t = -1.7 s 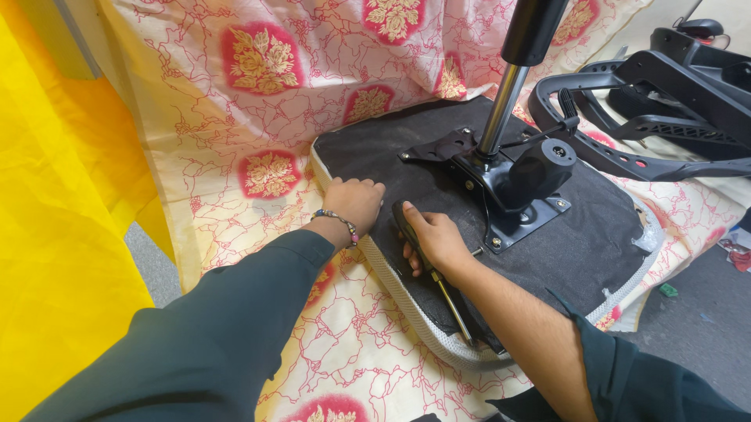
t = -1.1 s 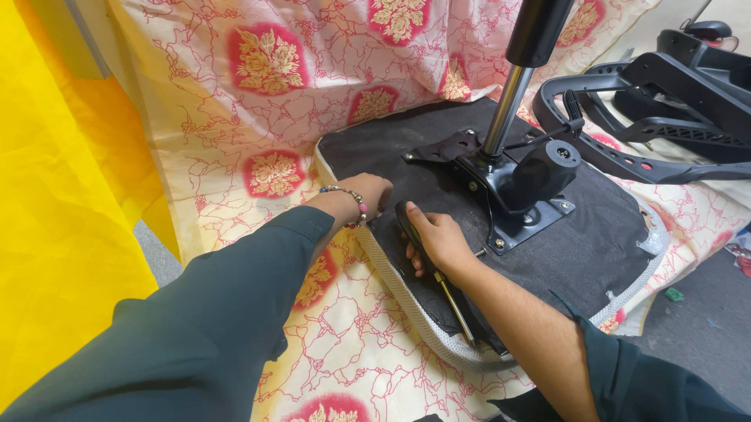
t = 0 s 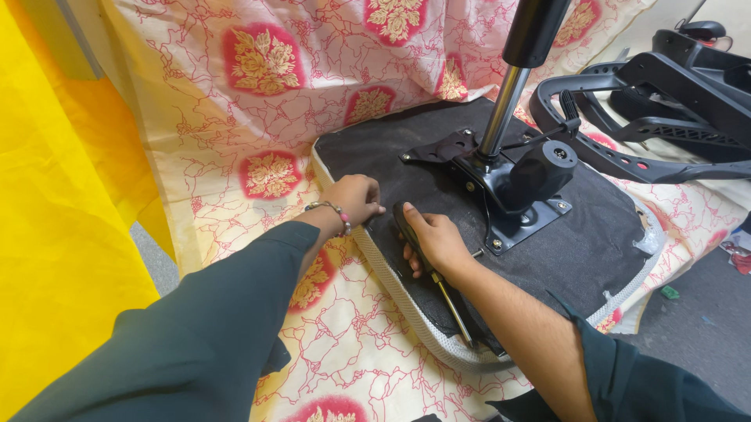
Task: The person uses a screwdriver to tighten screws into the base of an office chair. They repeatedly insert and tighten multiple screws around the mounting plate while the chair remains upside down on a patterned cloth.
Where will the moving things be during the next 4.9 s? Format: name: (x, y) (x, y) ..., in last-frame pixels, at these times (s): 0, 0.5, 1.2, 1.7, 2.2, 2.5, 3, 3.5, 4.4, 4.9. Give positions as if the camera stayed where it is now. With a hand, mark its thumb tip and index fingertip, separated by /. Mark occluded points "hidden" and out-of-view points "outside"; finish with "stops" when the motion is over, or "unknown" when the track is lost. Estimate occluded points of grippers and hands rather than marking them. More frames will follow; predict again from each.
left hand: (380, 211)/(371, 206) (385, 201)/(366, 211) (378, 205)/(374, 201) (382, 191)/(365, 204) (375, 213)/(380, 207) (383, 205)/(375, 200) (392, 216)/(384, 202) (376, 208)/(373, 201) (376, 212)/(376, 208) (381, 201)/(372, 199)

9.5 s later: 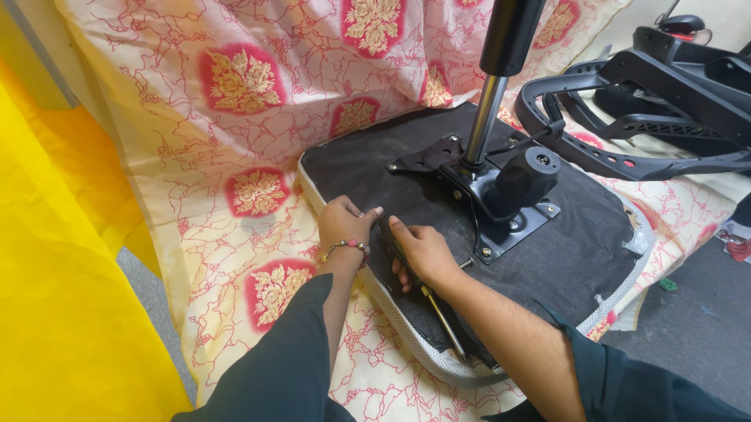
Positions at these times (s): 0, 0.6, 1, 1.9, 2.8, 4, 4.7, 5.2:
black-handled screwdriver: (421, 284) (423, 284) (424, 284) (540, 198) (539, 203) (530, 192) (498, 195) (540, 194)
long metal screw: (361, 215) (360, 216) (380, 222) (429, 237) hidden hidden hidden hidden
left hand: (379, 213)/(356, 223) (368, 214)/(364, 206) (361, 196)/(346, 203) (432, 219)/(433, 214) (452, 213)/(452, 201) (481, 255)/(479, 241) stops
right hand: (393, 219)/(393, 252) (394, 217)/(393, 251) (394, 219)/(392, 252) (552, 172)/(545, 166) (521, 211)/(526, 197) (512, 201)/(524, 189) (500, 211)/(504, 161) (520, 204)/(534, 173)

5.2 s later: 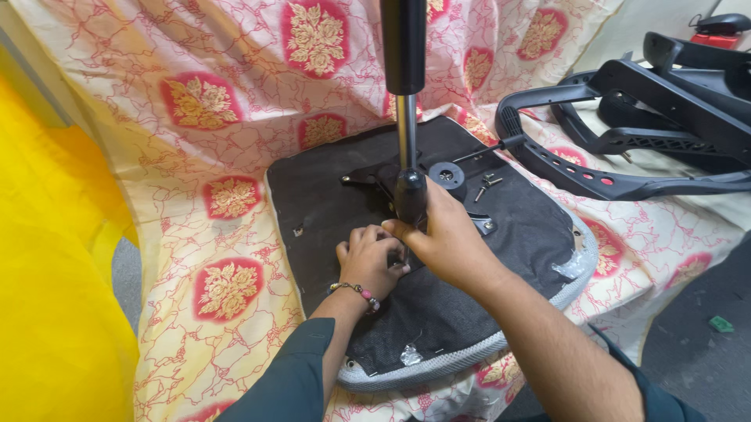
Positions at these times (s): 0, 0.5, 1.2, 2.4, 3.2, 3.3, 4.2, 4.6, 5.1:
black-handled screwdriver: (408, 217) (433, 211) (422, 223) (445, 241) (430, 266) (426, 273) (405, 286) stops
left hand: (408, 273)/(401, 260) (414, 263)/(411, 243) (412, 258)/(410, 230) (421, 251)/(411, 254) (413, 252)/(404, 256) (406, 237)/(401, 257) (398, 249)/(392, 250) stops
right hand: (387, 227)/(403, 196) (418, 217)/(437, 173) (403, 222)/(403, 212) (437, 249)/(451, 235) (434, 284)/(435, 260) (426, 292)/(431, 268) (403, 263)/(417, 260) (400, 263)/(407, 253) (406, 267)/(400, 253)

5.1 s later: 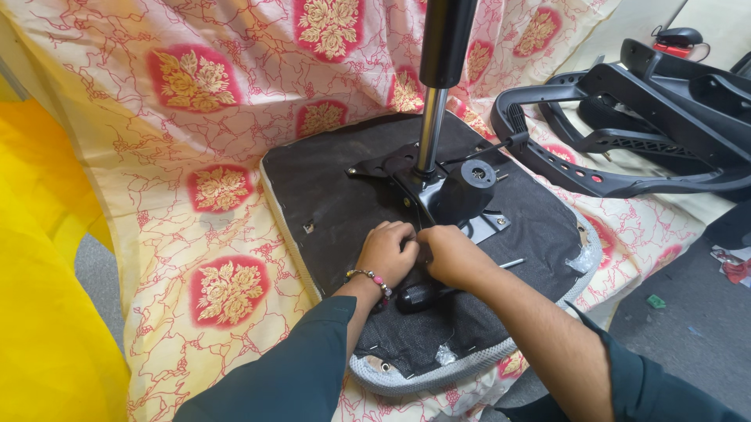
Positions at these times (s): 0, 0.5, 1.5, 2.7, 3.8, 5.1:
black-handled screwdriver: (449, 286) (449, 286) (449, 286) (449, 286) (449, 286) (459, 254)
left hand: (413, 243)/(410, 243) (412, 240)/(409, 241) (412, 240)/(410, 239) (411, 242)/(407, 239) (434, 280)/(428, 248) (433, 268)/(420, 255)
right hand: (427, 261)/(419, 247) (425, 255)/(434, 250) (432, 258)/(427, 248) (419, 263)/(422, 246) (431, 268)/(426, 256) (473, 272)/(460, 240)

